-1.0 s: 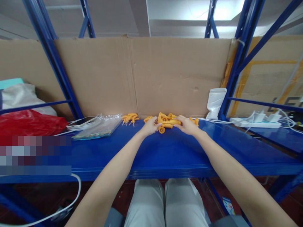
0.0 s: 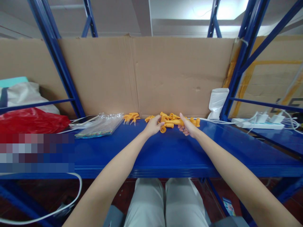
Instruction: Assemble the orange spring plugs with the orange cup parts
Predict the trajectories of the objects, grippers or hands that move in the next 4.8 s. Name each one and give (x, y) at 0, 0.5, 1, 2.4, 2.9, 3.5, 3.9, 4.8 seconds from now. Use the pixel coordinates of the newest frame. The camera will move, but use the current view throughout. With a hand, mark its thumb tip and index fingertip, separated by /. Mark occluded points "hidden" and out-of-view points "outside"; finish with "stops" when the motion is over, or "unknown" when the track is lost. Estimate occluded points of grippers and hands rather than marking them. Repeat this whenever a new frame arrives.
left hand: (164, 123)/(164, 122) (165, 123)/(166, 121) (167, 121)/(164, 123) stops
right hand: (179, 112)/(179, 125) (181, 111)/(182, 125) (179, 115)/(177, 123) (179, 117)/(179, 122) (180, 118)/(184, 120) (181, 117)/(184, 119) (182, 116)/(184, 120) (180, 115)/(180, 120)

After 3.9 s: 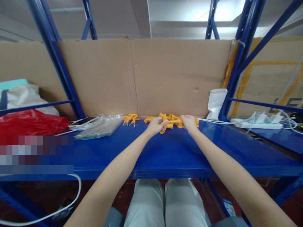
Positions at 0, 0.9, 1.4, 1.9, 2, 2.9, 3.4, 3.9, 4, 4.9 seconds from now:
orange T-shaped spring plug: (165, 119) (163, 120) (164, 120) (163, 119) (163, 119) (161, 121) stops
left hand: (169, 121)/(166, 124) (167, 122)/(164, 124) (166, 122)/(165, 123) (165, 121)/(164, 124) (165, 120)/(164, 124) (163, 119)/(161, 123) (160, 117)/(160, 122) stops
right hand: (181, 116)/(183, 120) (179, 115)/(179, 120) (177, 119)/(180, 122) (179, 116)/(183, 121) (179, 115)/(183, 121) (174, 116)/(177, 121) (175, 117)/(176, 120) (173, 116)/(176, 120) (173, 116)/(176, 120) (172, 125)/(176, 122)

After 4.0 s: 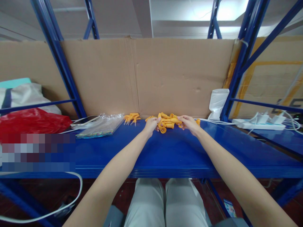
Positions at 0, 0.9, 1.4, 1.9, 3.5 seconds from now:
orange cup part: (176, 121) (176, 121) (177, 124) (176, 129) (182, 123)
left hand: (161, 117)/(161, 122) (161, 117)/(160, 122) (163, 121)/(160, 124) (164, 126)/(163, 124) (160, 123)/(161, 123)
right hand: (174, 116)/(177, 120) (173, 125)/(177, 122) (175, 127)/(177, 124) (176, 131)/(173, 128) (183, 125)/(182, 122)

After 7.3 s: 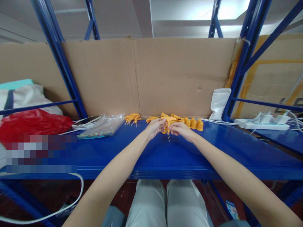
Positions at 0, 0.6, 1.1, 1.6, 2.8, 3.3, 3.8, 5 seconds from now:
orange T-shaped spring plug: (169, 122) (176, 116) (175, 117) (159, 113) (140, 115) (143, 120) stops
left hand: (168, 118)/(166, 121) (178, 132)/(174, 131) (178, 131)/(174, 130) (163, 119)/(160, 120) (133, 120)/(133, 119) (140, 124)/(139, 123) (141, 127)/(141, 125) (144, 127)/(144, 125)
right hand: (166, 127)/(171, 131) (172, 118)/(178, 125) (170, 118)/(177, 126) (171, 122)/(174, 125) (171, 124)/(173, 128) (172, 125)/(172, 127) (171, 125)/(172, 128) (164, 135)/(161, 129)

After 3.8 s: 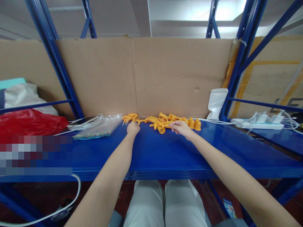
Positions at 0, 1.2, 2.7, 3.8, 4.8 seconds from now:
orange cup part: (161, 129) (162, 130) (166, 128) (169, 122) (174, 118)
orange T-shaped spring plug: hidden hidden (158, 125) (156, 118) (157, 119)
left hand: (139, 127)/(139, 125) (141, 127)/(142, 125) (160, 124)/(158, 128) (160, 117)/(157, 117) (159, 119)/(157, 119)
right hand: (169, 125)/(170, 128) (162, 135)/(159, 129) (167, 127)/(170, 125) (171, 118)/(173, 124) (175, 122)/(172, 116)

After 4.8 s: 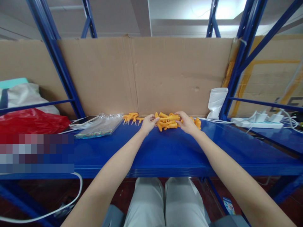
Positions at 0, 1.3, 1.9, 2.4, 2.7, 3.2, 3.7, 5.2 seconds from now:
orange cup part: (174, 117) (177, 119) (179, 122) (190, 120) (196, 126) (193, 128) (191, 127) hidden
orange T-shaped spring plug: (157, 118) (156, 117) (156, 118) (154, 117) (155, 117) (155, 117) (152, 116) (136, 122)
left hand: (160, 118)/(158, 118) (159, 117)/(156, 118) (159, 118)/(157, 119) (156, 118)/(155, 118) (157, 117)/(156, 118) (157, 117)/(155, 118) (153, 113)/(151, 116) (139, 121)/(139, 121)
right hand: (175, 121)/(173, 115) (178, 123)/(176, 118) (179, 125)/(179, 122) (187, 123)/(188, 122) (193, 125)/(195, 124) (193, 129)/(192, 128) (195, 126)/(194, 128) (182, 124)/(180, 126)

